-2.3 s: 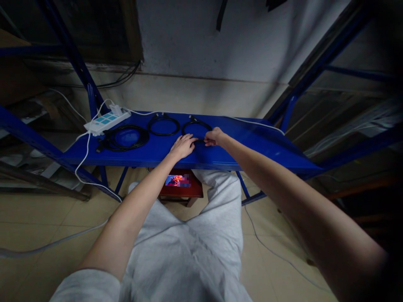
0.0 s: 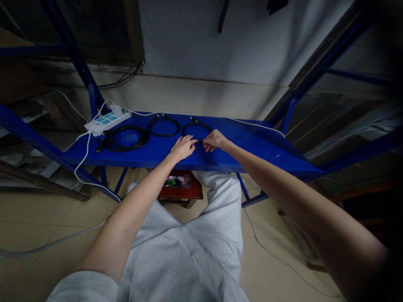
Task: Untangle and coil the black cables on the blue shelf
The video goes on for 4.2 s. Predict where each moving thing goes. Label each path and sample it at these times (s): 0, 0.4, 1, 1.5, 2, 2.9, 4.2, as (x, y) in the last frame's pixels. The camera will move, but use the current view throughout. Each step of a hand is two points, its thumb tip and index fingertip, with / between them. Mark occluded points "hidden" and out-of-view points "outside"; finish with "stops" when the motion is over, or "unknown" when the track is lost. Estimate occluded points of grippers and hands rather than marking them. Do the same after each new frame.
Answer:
right hand: (202, 143)/(203, 145) (202, 143)/(204, 143) (203, 138)/(202, 139) (203, 137)/(203, 138) (206, 136)/(205, 136) (195, 137)/(194, 140) (201, 135)/(200, 138)

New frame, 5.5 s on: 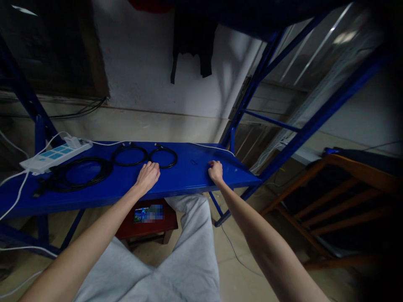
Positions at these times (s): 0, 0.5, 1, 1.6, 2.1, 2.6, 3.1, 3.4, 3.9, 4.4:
loosely coiled black cable: (79, 174) (79, 174) (79, 174) (82, 170) (79, 169) (77, 111) (150, 166) (150, 172) (151, 174) (156, 159)
left hand: (158, 169)/(158, 170) (159, 171)/(164, 167) (157, 162)/(163, 159) (93, 172)/(87, 172) (87, 164)/(81, 166) (90, 111)/(90, 125) (159, 175)/(152, 173) (158, 182)/(150, 180) (153, 190)/(149, 188) (140, 161)/(143, 163)
right hand: (212, 169)/(209, 163) (210, 168)/(208, 160) (209, 166)/(210, 159) (207, 168)/(207, 159) (206, 168)/(204, 163) (207, 168)/(207, 160) (208, 166)/(205, 163) (192, 166)/(190, 160) (159, 164)/(161, 160) (170, 157)/(170, 156)

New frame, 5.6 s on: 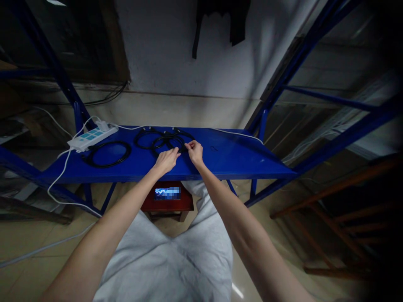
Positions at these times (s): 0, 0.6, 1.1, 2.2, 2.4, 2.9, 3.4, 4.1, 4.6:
right hand: (186, 144)/(187, 147) (184, 142)/(185, 151) (186, 144)/(186, 149) (185, 149)/(186, 147) (185, 149)/(185, 148) (185, 150)/(186, 149) (184, 150)/(185, 148) (194, 143)/(191, 144) (220, 148)/(220, 145)

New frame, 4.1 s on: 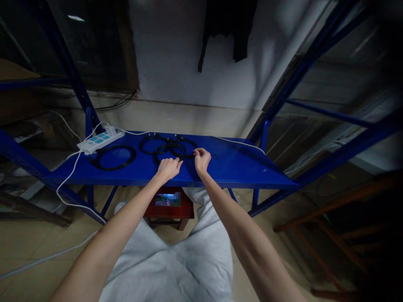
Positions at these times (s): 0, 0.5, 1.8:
loosely coiled black cable: (171, 155) (170, 155) (181, 156)
left hand: (182, 162)/(177, 163) (183, 162)/(178, 164) (168, 166)/(175, 159)
right hand: (196, 150)/(193, 151) (222, 156)/(222, 153) (183, 142)/(183, 146)

